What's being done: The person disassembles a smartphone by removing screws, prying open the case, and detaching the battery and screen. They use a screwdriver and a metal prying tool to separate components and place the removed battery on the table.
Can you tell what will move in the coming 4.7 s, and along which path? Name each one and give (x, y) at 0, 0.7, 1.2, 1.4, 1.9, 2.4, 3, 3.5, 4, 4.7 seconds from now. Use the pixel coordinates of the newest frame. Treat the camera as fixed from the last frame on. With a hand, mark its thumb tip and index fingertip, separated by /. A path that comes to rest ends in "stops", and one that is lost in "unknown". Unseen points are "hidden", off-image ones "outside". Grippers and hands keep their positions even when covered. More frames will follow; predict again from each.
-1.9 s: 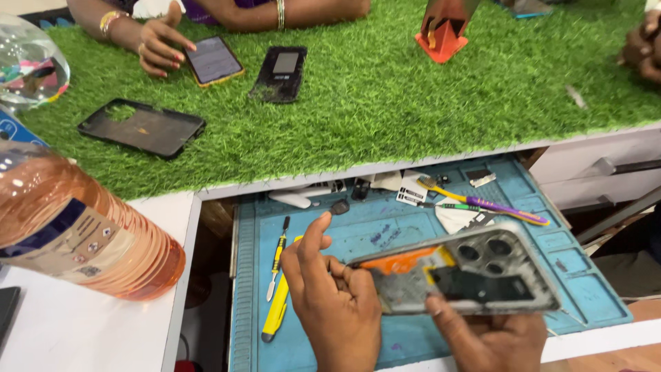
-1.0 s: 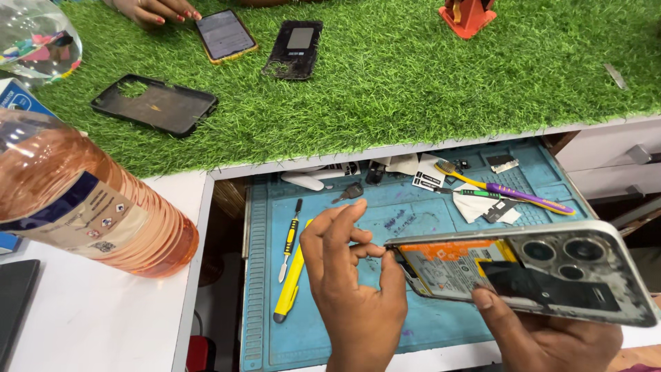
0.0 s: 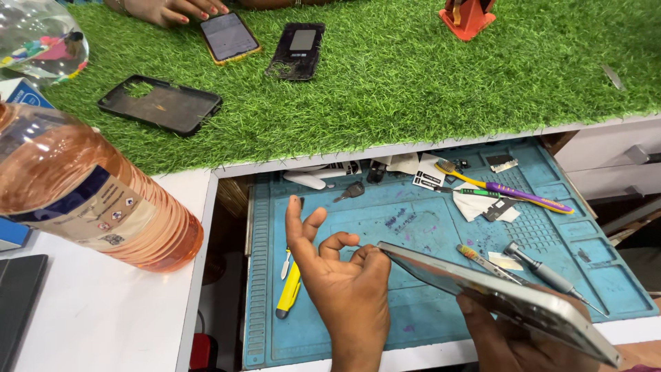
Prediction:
smartphone with exposed back: (491, 298) (438, 232) (363, 240) (368, 247) (369, 245) (364, 244) (365, 247) (370, 250) (370, 250) (363, 248)
gray precision screwdriver: (550, 276) (550, 276) (550, 276) (521, 247) (454, 273) (450, 284) (443, 263) (431, 269) (433, 246) (427, 263)
left hand: (377, 257)/(296, 198) (425, 249)/(437, 228) (345, 266)/(356, 225) (332, 261)/(376, 224) (330, 264)/(380, 230) (334, 265)/(377, 233) (333, 267)/(377, 233) (336, 266)/(379, 233) (337, 271)/(380, 241) (332, 266)/(380, 237)
right hand: (471, 297)/(484, 277) (473, 232)/(460, 188) (540, 236)/(539, 195) (551, 246)/(573, 210) (487, 282)/(531, 256) (456, 302)/(524, 269) (442, 278)/(512, 245) (446, 292)/(492, 245) (434, 271)/(495, 225) (428, 283)/(485, 241)

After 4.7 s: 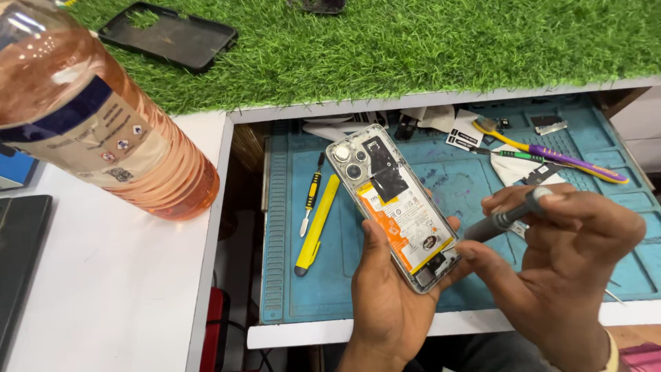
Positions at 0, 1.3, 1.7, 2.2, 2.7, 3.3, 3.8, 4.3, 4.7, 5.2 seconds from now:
smartphone with exposed back: (393, 209) (391, 204) (389, 205) (386, 205) (383, 204) (374, 196) (373, 203) (376, 200) (375, 208) (386, 211)
gray precision screwdriver: (500, 221) (494, 274) (484, 285) (474, 257) (509, 255) (428, 275) (440, 273) (424, 291) (471, 236) (497, 168)
left hand: (360, 226)/(411, 198) (355, 225)/(412, 196) (355, 225)/(404, 194) (353, 230)/(399, 198) (355, 229)/(392, 195) (365, 230)/(380, 191) (360, 229)/(378, 193) (365, 230)/(375, 192) (357, 232)/(383, 196) (354, 234)/(399, 195)
right hand: (468, 249)/(547, 204) (477, 290)/(550, 256) (451, 297)/(523, 247) (450, 288)/(535, 247) (505, 273)/(532, 221) (433, 294)/(396, 204) (437, 290)/(404, 213) (426, 298)/(391, 201) (463, 251)/(423, 186) (496, 183)/(479, 158)

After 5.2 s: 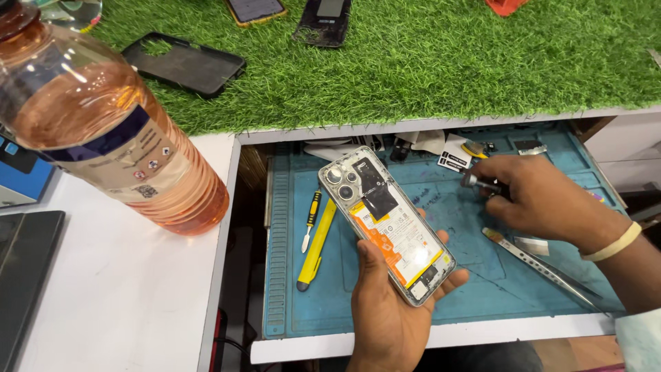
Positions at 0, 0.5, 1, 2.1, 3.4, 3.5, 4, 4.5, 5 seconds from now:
smartphone with exposed back: (386, 224) (382, 218) (387, 215) (373, 221) (318, 228) (318, 231) (318, 233) (319, 235) (369, 236)
gray precision screwdriver: (486, 185) (455, 258) (442, 253) (504, 188) (548, 212) (552, 227) (499, 209) (472, 180) (490, 174)
left hand: (357, 246)/(398, 210) (366, 249)/(388, 209) (379, 247)/(397, 208) (342, 250)/(380, 207) (284, 263)/(326, 211) (285, 263)/(328, 213) (284, 265)/(326, 215) (283, 267)/(326, 215) (327, 248)/(376, 218)
right hand: (485, 199)/(469, 176) (450, 272)/(441, 249) (432, 268)/(429, 235) (491, 204)/(489, 196) (542, 223)/(512, 206) (534, 240)/(511, 218) (498, 223)/(494, 208) (468, 192)/(455, 180) (484, 187)/(466, 174)

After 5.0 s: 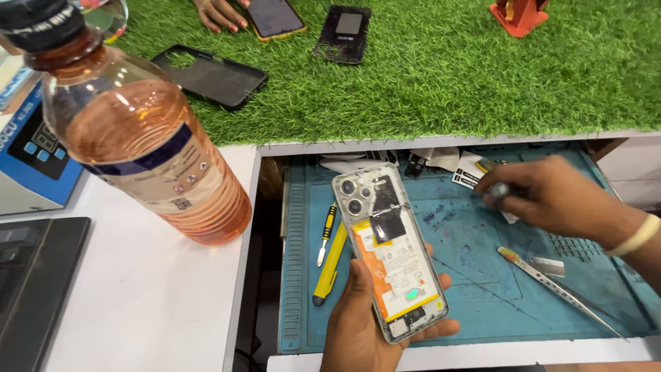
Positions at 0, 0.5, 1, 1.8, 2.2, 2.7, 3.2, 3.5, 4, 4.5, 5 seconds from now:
smartphone with exposed back: (389, 251) (424, 260) (428, 263) (432, 264) (427, 262) (398, 258) (384, 254) (385, 254) (389, 255) stops
gray precision screwdriver: (507, 191) (531, 187) (490, 188) (485, 183) (459, 205) (480, 176) (472, 188) (503, 172) (621, 194) (607, 204) (566, 206)
left hand: (349, 262)/(396, 233) (388, 261)/(419, 236) (405, 270)/(423, 241) (422, 294)/(426, 245) (418, 289)/(420, 244) (375, 271)/(391, 241) (358, 268)/(374, 230) (354, 269)/(377, 235) (353, 270)/(391, 239) (350, 270)/(392, 237) (344, 269)/(401, 236)
right hand: (500, 204)/(482, 190) (488, 203)/(497, 186) (471, 197)/(468, 153) (453, 194)/(459, 152) (458, 201)/(443, 133) (474, 193)/(455, 154) (470, 203)/(448, 190) (489, 183)/(487, 186) (571, 202)/(596, 222) (602, 185)/(592, 225) (564, 223)/(566, 204)

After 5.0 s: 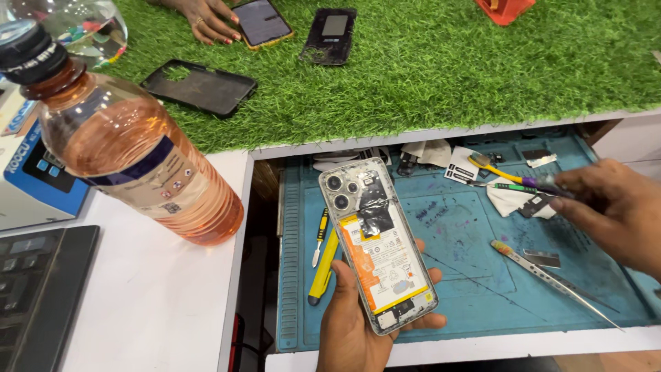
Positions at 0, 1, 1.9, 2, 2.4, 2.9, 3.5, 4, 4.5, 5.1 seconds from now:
smartphone with exposed back: (377, 245) (453, 244) (405, 284) (407, 284) (412, 264) (429, 227) (427, 225) (429, 230) (427, 227) (436, 207)
gray precision screwdriver: (558, 190) (580, 208) stops
small metal razor blade: (542, 258) hidden (533, 259) (534, 259) (539, 241) (495, 255) (493, 253) (491, 257) (531, 236) (472, 254)
left hand: (331, 260)/(388, 227) (423, 257)/(343, 189) (374, 261)/(348, 249) (377, 261)/(348, 249) (379, 238)/(353, 224) (407, 192)/(378, 185) (407, 192)/(374, 186) (412, 199)/(379, 189) (408, 194)/(377, 188) (445, 177)/(401, 154)
right hand: (558, 207)/(560, 188) (517, 263)/(518, 238) (542, 267)/(549, 259) (548, 267)/(558, 261) (554, 255)/(543, 224) (500, 261)/(496, 254) (500, 261)/(503, 254) (501, 259)/(497, 259) (540, 239)/(530, 233) (479, 266)/(479, 254)

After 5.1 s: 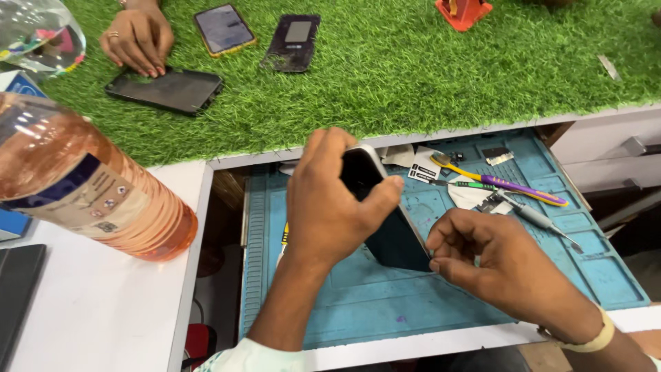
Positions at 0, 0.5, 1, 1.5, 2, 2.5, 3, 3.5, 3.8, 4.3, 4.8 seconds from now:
smartphone with exposed back: (388, 212) (402, 206) (402, 199) (381, 203) (376, 208) (374, 209) (375, 210) (375, 211) (379, 212) (398, 217) (397, 218)
small metal razor blade: (432, 256) (435, 251) (442, 249) (509, 234) (511, 241) (511, 241) (506, 234) (507, 237) (501, 241) (454, 249) (448, 247)
left hand: (396, 182)/(354, 160) (427, 158)/(385, 138) (429, 153)/(388, 137) (388, 148)/(348, 149) (367, 139)/(338, 161) (364, 144)/(336, 163) (367, 143)/(337, 161) (368, 143)/(340, 161) (369, 142)/(341, 161) (384, 152)/(357, 169) (382, 155)/(360, 165)
right hand: (438, 268)/(439, 256) (445, 263)/(440, 250) (453, 254)/(445, 247) (507, 221)/(508, 217) (491, 185)/(492, 180) (508, 228)/(528, 230) (501, 249)/(516, 244) (506, 252)/(537, 249) (504, 248)/(521, 243) (463, 257)/(462, 240) (456, 255)/(455, 243)

